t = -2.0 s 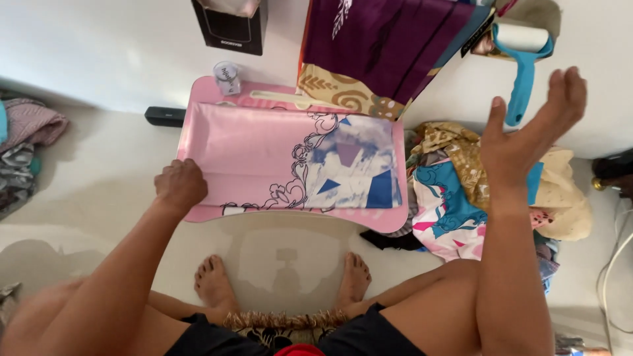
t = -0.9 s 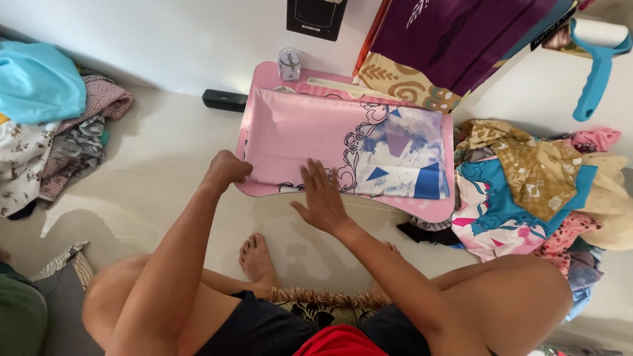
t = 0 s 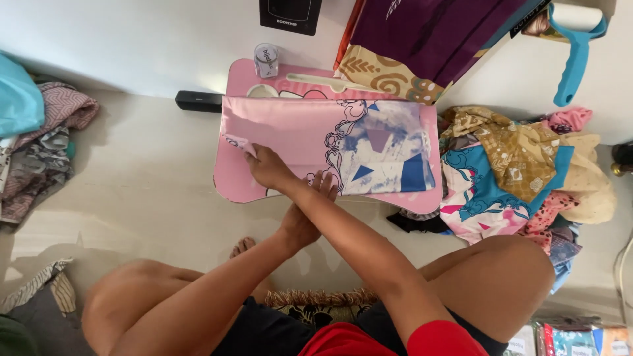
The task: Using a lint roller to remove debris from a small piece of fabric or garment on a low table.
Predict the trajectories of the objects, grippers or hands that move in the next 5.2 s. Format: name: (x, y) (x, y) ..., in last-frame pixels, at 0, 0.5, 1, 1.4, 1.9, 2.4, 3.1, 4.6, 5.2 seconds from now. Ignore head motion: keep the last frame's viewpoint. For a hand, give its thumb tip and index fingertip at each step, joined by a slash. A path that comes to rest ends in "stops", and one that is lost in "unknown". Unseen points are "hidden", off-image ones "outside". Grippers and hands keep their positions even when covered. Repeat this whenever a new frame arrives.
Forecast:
pink and blue patterned scarf: (328, 145) (337, 142) (354, 142) (343, 138) (345, 131) (340, 127) (337, 128) (342, 138) (346, 137)
left hand: (324, 220)/(323, 201) (323, 211)/(328, 190) (344, 212)/(359, 194) (317, 208)/(327, 184) (328, 157)/(324, 169) (327, 151)/(317, 161) (330, 148)/(326, 157) (353, 189)/(351, 197) (319, 203)/(319, 155)
right hand: (244, 156)/(239, 151) (306, 125)/(313, 126) (392, 164)/(389, 157) (386, 160)/(381, 155) (344, 157)/(352, 148) (370, 139)/(368, 142) (374, 111)/(381, 101) (396, 117)/(397, 105) (346, 193)/(357, 167)

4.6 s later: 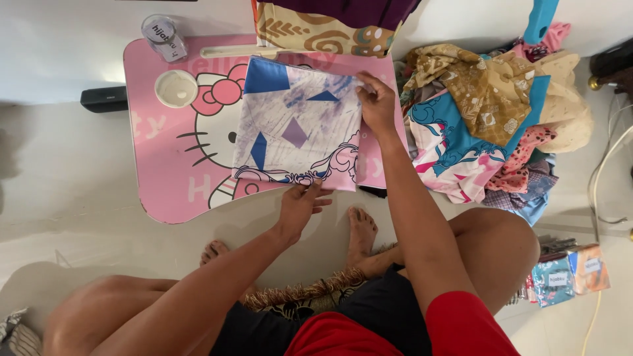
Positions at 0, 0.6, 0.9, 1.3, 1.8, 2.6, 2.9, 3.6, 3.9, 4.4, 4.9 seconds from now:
blue lint roller: (542, 14) (542, 14) (542, 14) (542, 14) (542, 14) (542, 14) (542, 14) (542, 14) outside outside (273, 183)
pink and blue patterned scarf: (299, 124) (302, 124) (296, 127) (310, 124) (305, 110) (299, 121) (297, 126) (289, 125) (288, 129) (296, 132) (299, 116)
left hand: (319, 182)/(320, 188) (285, 202)/(275, 150) (341, 223)/(306, 179) (301, 169)/(271, 156) (275, 166)/(254, 147) (273, 185)/(258, 171) (279, 197)/(268, 183) (279, 194)/(277, 184) (282, 203)/(279, 191) (290, 215)/(292, 197) (310, 208)/(312, 195)
right hand: (356, 88)/(355, 75) (312, 187)/(321, 154) (327, 140)/(342, 130) (324, 134)/(336, 113) (333, 149)/(330, 118) (342, 169)/(357, 130) (356, 174)/(357, 136) (551, 17)/outside (515, 7)/outside (594, 7)/outside (305, 191)/(299, 168)

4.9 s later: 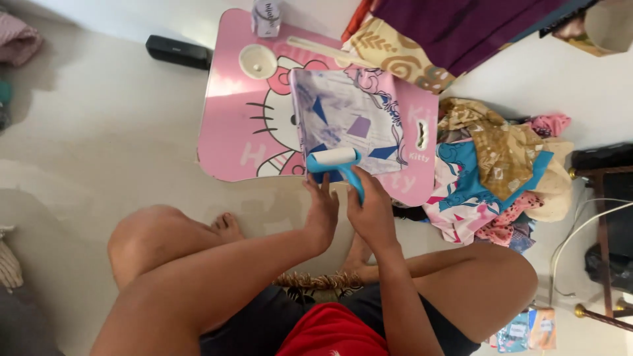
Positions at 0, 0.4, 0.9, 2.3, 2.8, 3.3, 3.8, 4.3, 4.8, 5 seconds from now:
blue lint roller: (343, 169) (311, 110) (322, 153) (331, 97) (357, 175) (360, 95) (368, 143) (375, 164) (377, 106) (382, 111)
pink and blue patterned scarf: (348, 121) (342, 128) (341, 129) (343, 133) (341, 132) (343, 134) (336, 131) (330, 127) stops
left hand: (332, 206)/(333, 195) (334, 203)/(338, 189) (332, 205)/(340, 189) (329, 202)/(349, 192) (339, 195)/(339, 185) (325, 198)/(334, 183) (331, 222)/(353, 183) (348, 201)/(351, 189) (333, 231)/(364, 199) (333, 230)/(365, 199)
right hand: (351, 187)/(352, 165) (319, 122)/(319, 108) (334, 173)/(337, 154) (336, 115)/(338, 100) (363, 194)/(368, 178) (363, 109)/(368, 98) (367, 161)/(375, 149) (374, 183)/(381, 170) (377, 121)/(385, 111) (383, 128)/(390, 119)

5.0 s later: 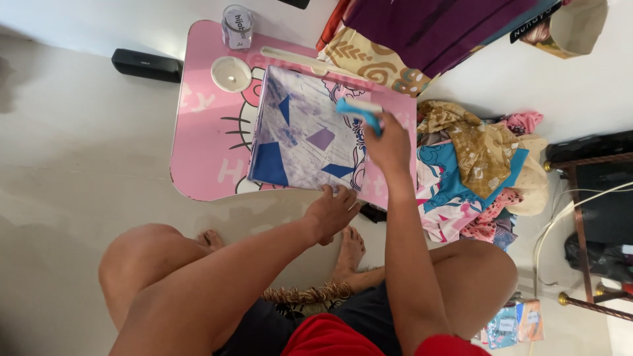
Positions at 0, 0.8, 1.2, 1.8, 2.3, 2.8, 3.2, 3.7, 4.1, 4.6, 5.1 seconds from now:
blue lint roller: (364, 114) (367, 109) (358, 161) (372, 127) (378, 130) (328, 80) (338, 163) (310, 84) (338, 143) (338, 90) (405, 136)
pink and blue patterned scarf: (312, 131) (311, 131) (312, 130) (308, 127) (304, 127) (298, 127) (310, 135) (309, 143) (312, 134) (310, 136) (315, 136)
left hand: (325, 235)/(354, 202) (324, 237)/(353, 205) (325, 236)/(351, 207) (325, 239)/(345, 206) (333, 226)/(342, 191) (333, 228)/(340, 196) (338, 244)/(349, 210) (335, 245)/(357, 205) (337, 241)/(352, 204) (335, 178)/(324, 149) (316, 170)/(301, 135)
right hand: (366, 130)/(373, 121) (372, 120)/(376, 113) (361, 179)/(367, 166) (380, 141)/(382, 130) (395, 141)/(386, 126) (348, 93)/(337, 77) (351, 177)/(349, 157) (318, 96)/(318, 81) (346, 159)/(347, 144) (358, 99)/(351, 84) (416, 155)/(417, 135)

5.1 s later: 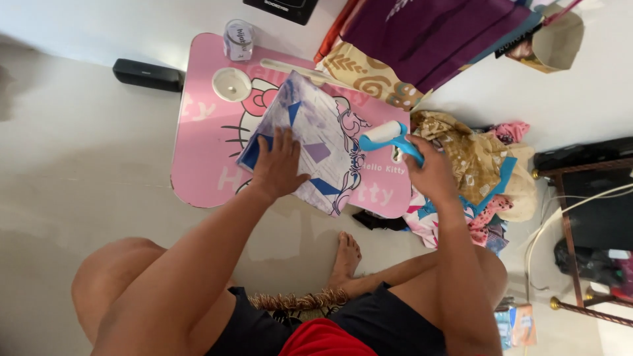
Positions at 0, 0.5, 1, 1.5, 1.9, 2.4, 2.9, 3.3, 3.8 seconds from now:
blue lint roller: (394, 140) (341, 156) (319, 96) (364, 140) (343, 172) (352, 111) (324, 92) (388, 138) (377, 138)
left hand: (308, 175)/(293, 141) (317, 193)/(304, 148) (317, 194)/(303, 149) (318, 194)/(305, 149) (314, 209)/(309, 160) (299, 209)/(312, 162) (299, 212)/(311, 159) (315, 207)/(309, 152) (311, 168)/(302, 141)
right hand: (404, 159)/(405, 139) (340, 177)/(347, 161) (332, 114)/(330, 97) (380, 154)/(372, 141) (342, 193)/(347, 178) (353, 125)/(359, 117) (330, 107)/(334, 96) (406, 143)/(398, 129) (402, 141)/(390, 132)

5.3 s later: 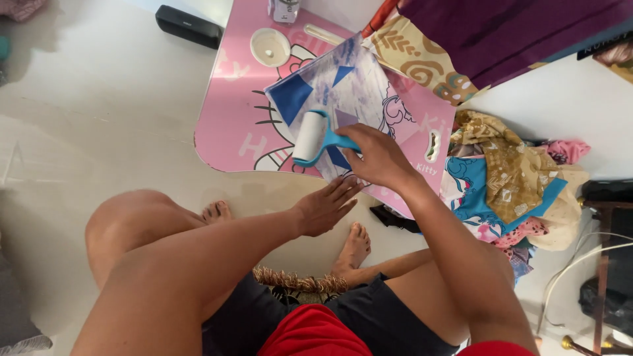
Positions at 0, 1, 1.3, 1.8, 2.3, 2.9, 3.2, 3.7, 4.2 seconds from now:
blue lint roller: (325, 139) (328, 132) (301, 126) (359, 193) (370, 167) (361, 179) (384, 133) (373, 134) (386, 90)
pink and blue patterned scarf: (338, 109) (324, 124) (330, 118) (335, 116) (333, 112) (337, 112) (333, 110) stops
left hand: (330, 225)/(352, 200) (271, 126)/(274, 118) (279, 111)/(269, 99) (289, 121)/(273, 95) (322, 206)/(339, 179) (315, 205)/(335, 184) (313, 207)/(335, 185) (319, 214)/(337, 185) (313, 198)/(335, 183)
right hand: (348, 150)/(336, 134) (342, 149)/(337, 133) (315, 142)/(307, 126) (374, 215)/(369, 196) (366, 185)/(374, 172) (359, 198)/(365, 190) (385, 149)/(391, 141) (377, 150)/(378, 138) (394, 107)/(396, 95)

